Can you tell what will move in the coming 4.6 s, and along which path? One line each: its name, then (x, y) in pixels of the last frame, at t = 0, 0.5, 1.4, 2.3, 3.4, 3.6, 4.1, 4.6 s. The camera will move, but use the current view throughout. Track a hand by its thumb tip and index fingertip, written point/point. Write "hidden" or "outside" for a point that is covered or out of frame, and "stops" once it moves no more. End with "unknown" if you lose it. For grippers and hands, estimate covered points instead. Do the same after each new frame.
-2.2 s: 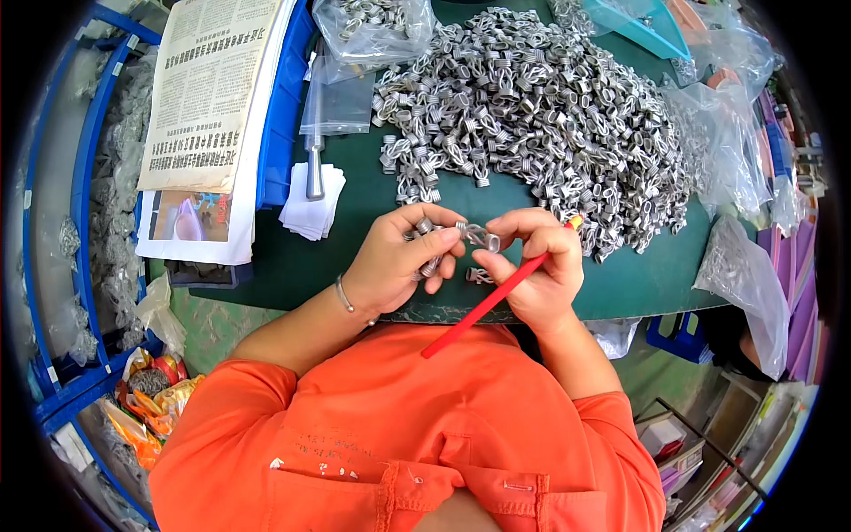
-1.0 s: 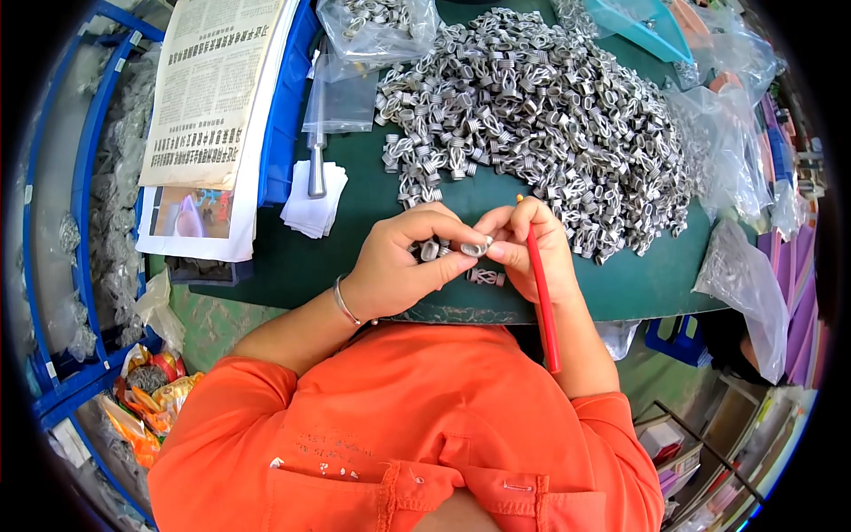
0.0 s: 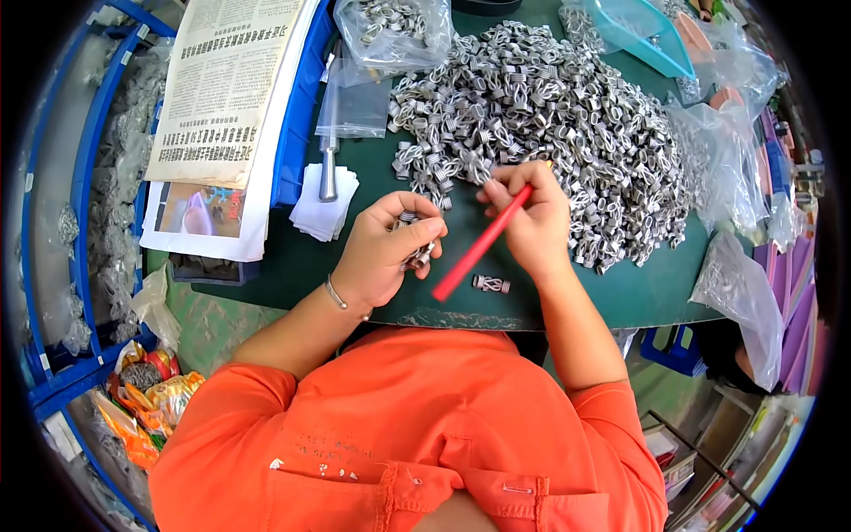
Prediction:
red pencil: (489, 234) (538, 291) (480, 214) (484, 224) (514, 301) (507, 309) (483, 232) (488, 256)
bunch of silver metal clasps: (415, 239) (434, 251) (411, 252) (427, 239) (435, 257) (437, 268) (410, 256) (423, 252)
silver knot clasp: hidden hidden hidden hidden (483, 242) (466, 252) hidden hidden
silver knot clasp: hidden hidden hidden hidden hidden hidden (470, 196) (473, 214)
left hand: (434, 222)/(435, 211) (468, 253)/(472, 228) (419, 212)/(424, 215) (443, 219)/(444, 201) (465, 244)/(471, 226) (453, 238)/(468, 223) (419, 219)/(417, 218) (437, 220)/(434, 216)
right hand: (488, 184)/(509, 190) (496, 242)/(517, 240) (480, 184)/(502, 180) (485, 194)/(502, 194) (487, 264)/(534, 263) (478, 267)/(527, 267) (497, 203)/(498, 199) (490, 229)/(502, 221)

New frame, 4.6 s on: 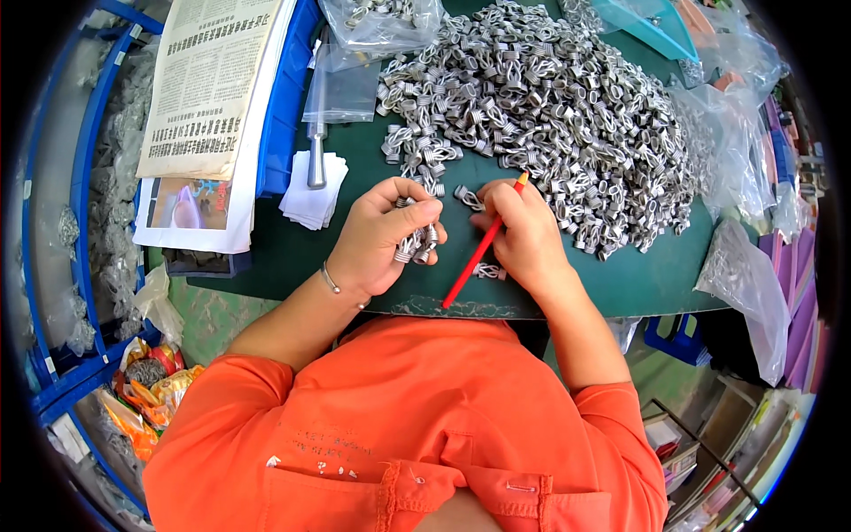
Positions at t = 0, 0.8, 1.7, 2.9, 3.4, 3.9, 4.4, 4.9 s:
red pencil: (485, 242) (531, 277) (591, 206) (510, 306) (568, 311) (566, 317) (570, 322) (566, 310)
bunch of silver metal clasps: (416, 238) (433, 237) (519, 216) hidden hidden hidden hidden hidden
silver knot clasp: (488, 271) (488, 271) hidden (484, 269) (510, 260) (506, 265) (509, 262) (507, 255)
silver knot clasp: (469, 198) (475, 236) hidden hidden hidden hidden hidden hidden
left hand: (430, 204)/(427, 201) (469, 247)/(471, 223) (548, 276)/(546, 236) (479, 216)/(490, 180) (486, 264)/(492, 243) (482, 270)/(497, 249) (487, 261)/(500, 246) (484, 250)/(493, 238)
right hand: (488, 214)/(499, 205) (495, 235)/(517, 226) (540, 178)/(514, 170) (509, 275)/(529, 267) (539, 258)/(559, 261) (532, 265)/(555, 268) (538, 267)/(561, 268) (537, 253)/(561, 254)

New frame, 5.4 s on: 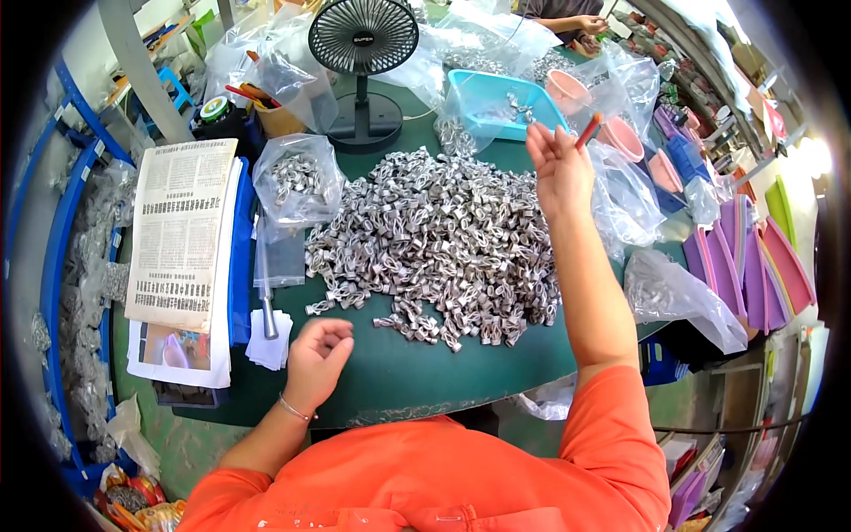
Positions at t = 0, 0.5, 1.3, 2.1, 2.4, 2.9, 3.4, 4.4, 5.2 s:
red pencil: (588, 132) (439, 365) (446, 366) (450, 387) (451, 390) (443, 391) (442, 403) (469, 380) (459, 401)
silver knot clasp: hidden hidden (420, 334) (424, 355) (426, 355) (425, 364) (421, 366) (375, 356) (378, 375)
left hand: (349, 343)/(347, 327) (369, 322)/(352, 297) (417, 358)/(412, 330) (409, 366)/(413, 349) (408, 364)/(409, 345) (414, 373)/(415, 356) (402, 356)/(419, 353) (402, 362)/(402, 344) (388, 346)/(408, 336)
right hand: (560, 131)/(555, 132) (427, 349)/(428, 335) (434, 333)/(454, 334) (437, 362)/(461, 354) (436, 367)/(468, 356) (429, 370)/(455, 359) (428, 372)/(452, 377) (438, 343)/(453, 340) (437, 359)/(465, 356)

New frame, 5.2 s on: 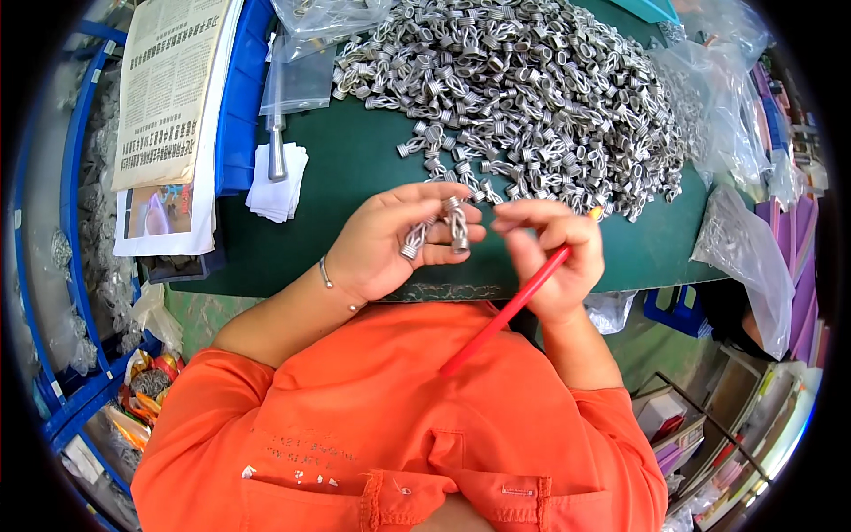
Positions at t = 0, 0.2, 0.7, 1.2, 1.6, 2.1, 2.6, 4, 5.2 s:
red pencil: (521, 295) (505, 242) (508, 281) (515, 274) (517, 286) (516, 287) (522, 283) (517, 221) (494, 268)
silver knot clasp: hidden hidden (477, 225) (483, 221) (476, 231) (487, 231) (491, 225) (316, 193) (316, 193)
bunch of silver metal clasps: hidden (394, 229) (430, 219) (421, 224) (422, 233) (425, 241) (423, 232) (395, 225) (406, 226)
silver knot clasp: hidden hidden hidden hidden hidden hidden hidden (495, 182) (459, 217)
left hand: (436, 198)/(465, 189) (423, 187)/(432, 185) (464, 233)/(466, 214) (457, 234)/(463, 207) (458, 244)/(464, 221) (465, 259)/(471, 231) (457, 242)/(458, 221) (428, 235)/(430, 213) (434, 239)/(432, 211)
right hand: (502, 228)/(543, 233) (505, 212)/(525, 209) (500, 230)/(526, 227) (501, 234)/(537, 236) (500, 230)/(521, 229) (504, 237)/(537, 230) (507, 242)/(552, 233) (516, 189)/(533, 195) (475, 227)/(512, 237)

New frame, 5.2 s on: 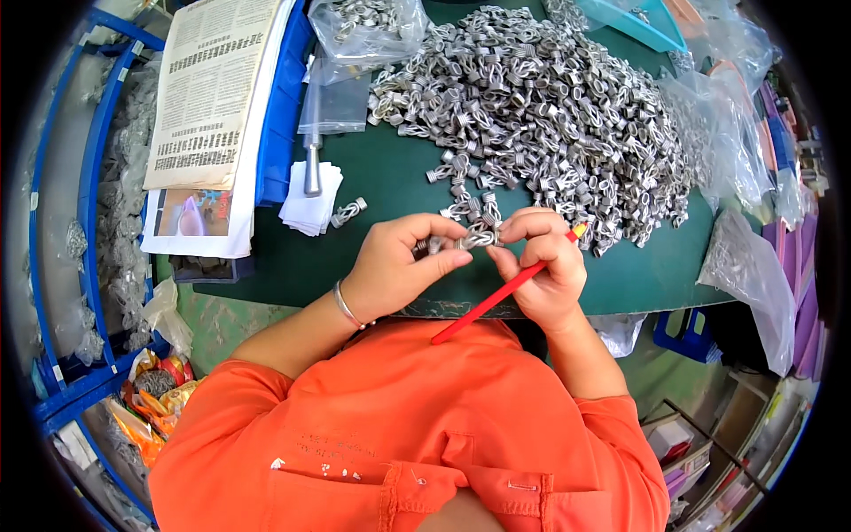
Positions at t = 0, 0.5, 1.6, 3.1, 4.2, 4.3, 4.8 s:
red pencil: (509, 286) (525, 294) (505, 260) (507, 306) (518, 289) (518, 293) (503, 293)
left hand: (455, 259)/(453, 233) (461, 263)/(460, 240) (438, 218)/(442, 217) (446, 220)/(467, 215) (465, 259)/(459, 243) (468, 265)/(462, 245) (456, 246)/(461, 229)
right hand: (492, 248)/(526, 258) (503, 248)/(525, 243) (504, 231)/(520, 229) (500, 258)/(532, 265) (498, 247)/(521, 245) (501, 250)/(522, 247) (487, 266)/(530, 260)

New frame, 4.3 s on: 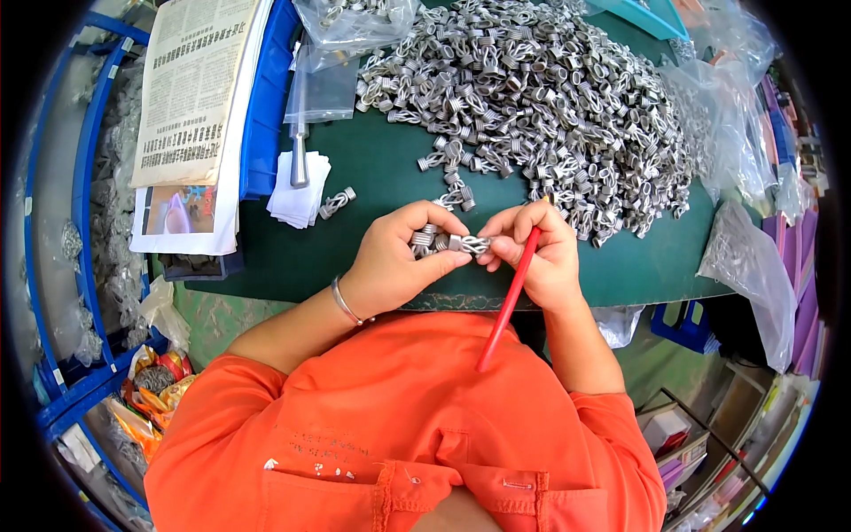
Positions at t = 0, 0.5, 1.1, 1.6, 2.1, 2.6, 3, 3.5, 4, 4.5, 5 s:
red pencil: (516, 286) (501, 286) (489, 243) (519, 286) (500, 284) (493, 281) (475, 242) (505, 283) (488, 290) (457, 198) (453, 222)
bunch of silver metal clasps: (427, 241) (419, 240) (404, 234) (423, 244) (419, 244) (411, 241) (383, 228) (420, 234) (426, 253) (382, 228) (384, 223)
silver knot clasp: hidden hidden (464, 207) (469, 244) (477, 240) (465, 231) hidden hidden hidden hidden hidden
silver knot clasp: hidden hidden (457, 193) (457, 193) (457, 193) (457, 193) (458, 194) (467, 235) (452, 226) hidden hidden
silver knot clasp: hidden hidden hidden (431, 161) (431, 161) (431, 161) (431, 161) (431, 161) (431, 161) (431, 170) (434, 182)
left hand: (464, 256)/(458, 236) (452, 236)/(456, 219) (432, 217)/(439, 209) (462, 257)/(454, 231) (454, 236)/(460, 223) (438, 232)/(441, 214) (380, 192)/(392, 183) (457, 245)/(456, 228) (441, 220)/(458, 216) (379, 185)/(388, 188) (404, 192)/(400, 195)
right hand: (499, 241)/(520, 237) (484, 258)/(529, 252) (481, 208)/(506, 214) (490, 244)/(519, 238) (482, 256)/(531, 245) (484, 251)/(526, 247) (476, 215)/(491, 208) (484, 235)/(507, 236) (472, 255)/(510, 260) (460, 171)/(470, 166) (454, 201)/(465, 189)

